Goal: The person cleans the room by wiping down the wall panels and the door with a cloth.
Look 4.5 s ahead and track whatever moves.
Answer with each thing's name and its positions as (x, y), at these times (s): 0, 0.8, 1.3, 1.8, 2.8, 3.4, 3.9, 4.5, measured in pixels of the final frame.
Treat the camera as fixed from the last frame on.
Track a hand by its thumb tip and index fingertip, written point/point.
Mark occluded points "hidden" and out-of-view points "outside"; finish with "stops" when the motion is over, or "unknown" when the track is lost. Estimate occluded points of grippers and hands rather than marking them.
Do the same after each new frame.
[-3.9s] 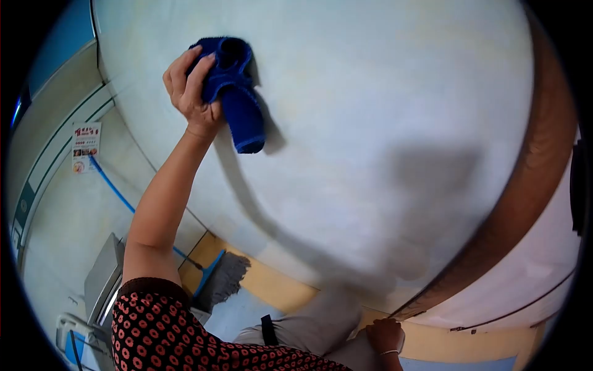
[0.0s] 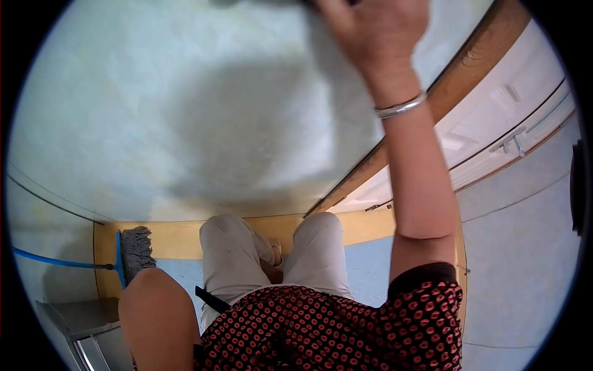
dark blue cleaning cloth: hidden hidden hidden (290, 179) (250, 194) outside (259, 167) outside

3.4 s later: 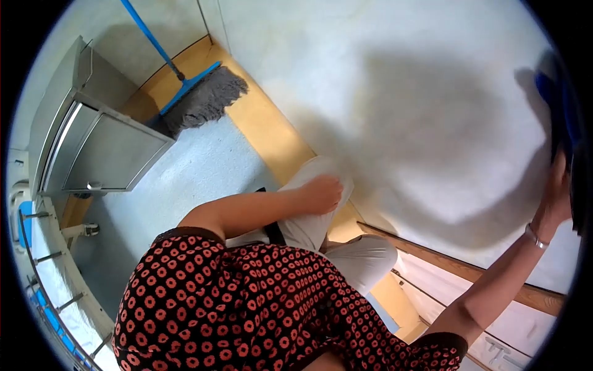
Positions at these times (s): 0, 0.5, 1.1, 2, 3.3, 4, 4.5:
dark blue cleaning cloth: (559, 107) (434, 194) (562, 159) (525, 233) (549, 207) (342, 79) (403, 146)
left hand: (336, 205)/(332, 200) (339, 194)/(335, 192) (342, 199)/(333, 198) (344, 202)/(333, 201) (347, 201)/(334, 199) (342, 194)/(331, 195) (344, 196)/(332, 195)

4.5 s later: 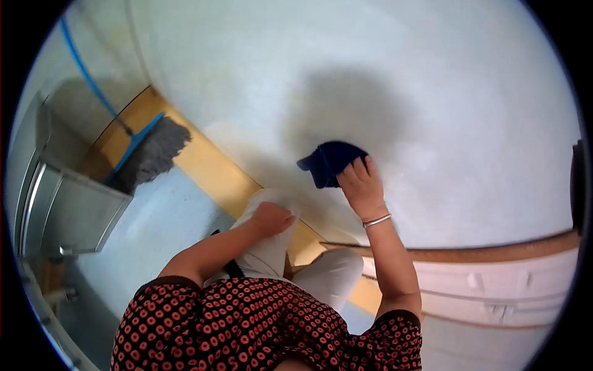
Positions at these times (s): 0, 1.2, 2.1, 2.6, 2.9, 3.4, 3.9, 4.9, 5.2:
dark blue cleaning cloth: (333, 162) (510, 214) (409, 225) (456, 195) (377, 227) (535, 217) hidden hidden outside
right hand: (342, 178)/(338, 172) (493, 211)/(508, 225) (412, 242)/(411, 232) (444, 210)/(453, 198) (379, 239)/(377, 231) (526, 236)/(549, 227) unknown

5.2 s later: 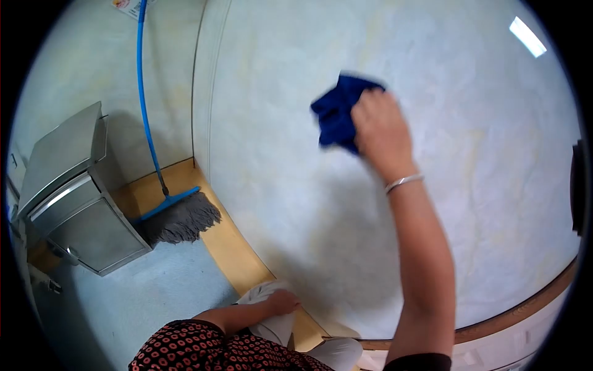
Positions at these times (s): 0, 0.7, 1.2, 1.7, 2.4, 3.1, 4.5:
dark blue cleaning cloth: (345, 111) (327, 238) (378, 181) (288, 115) (332, 82) (269, 202) (440, 170)
left hand: (300, 305)/(292, 305) (333, 253)/(326, 239) (389, 201)/(379, 165) (291, 109)/(278, 106) (340, 85)/(321, 70) (265, 199)/(261, 198) (441, 171)/(439, 142)
right hand: (362, 121)/(360, 111) (335, 263)/(333, 253) (371, 348)/(379, 336) (411, 353)/(426, 348) (486, 331)/(486, 333) (483, 337)/(487, 337) (476, 336)/(488, 337)

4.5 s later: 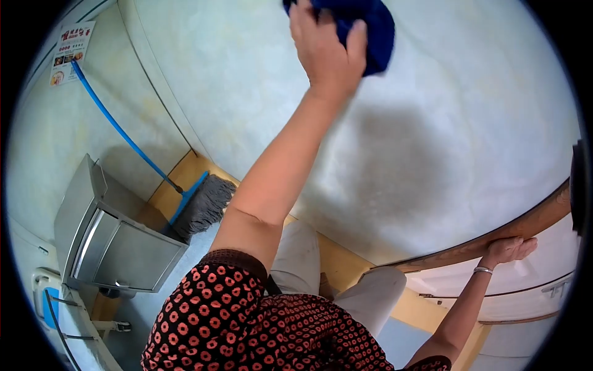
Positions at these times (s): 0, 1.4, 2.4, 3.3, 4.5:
dark blue cleaning cloth: (352, 28) (377, 221) (351, 146) outside hidden
left hand: (353, 28)/(331, 2) (374, 230)/(385, 229) (353, 168)/(364, 155) unknown
right hand: (520, 238)/(535, 238) (383, 274)/(389, 264) (381, 274)/(386, 267) stops

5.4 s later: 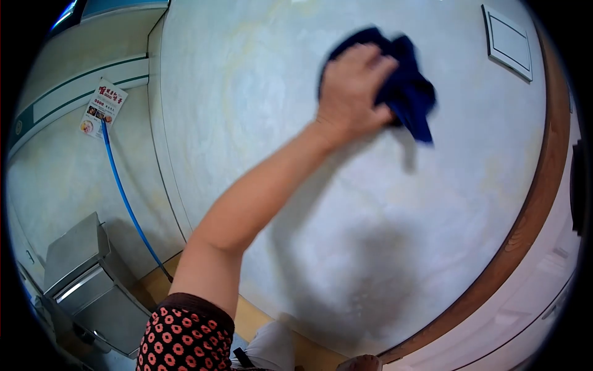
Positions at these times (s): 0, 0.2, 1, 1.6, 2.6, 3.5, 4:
dark blue cleaning cloth: (385, 82) (432, 194) (289, 79) (362, 275) (433, 187) (445, 224) (434, 277)
left hand: (393, 101)/(391, 63) (418, 222)/(445, 198) (297, 87)/(282, 62) (355, 278)/(373, 282) (425, 218)/(454, 195) (424, 235)/(461, 219) (423, 284)/(448, 281)
right hand: (356, 362)/(361, 361) (357, 363)/(360, 360) (355, 363)/(359, 362) (357, 365)/(362, 363) (356, 361)/(359, 360) outside outside

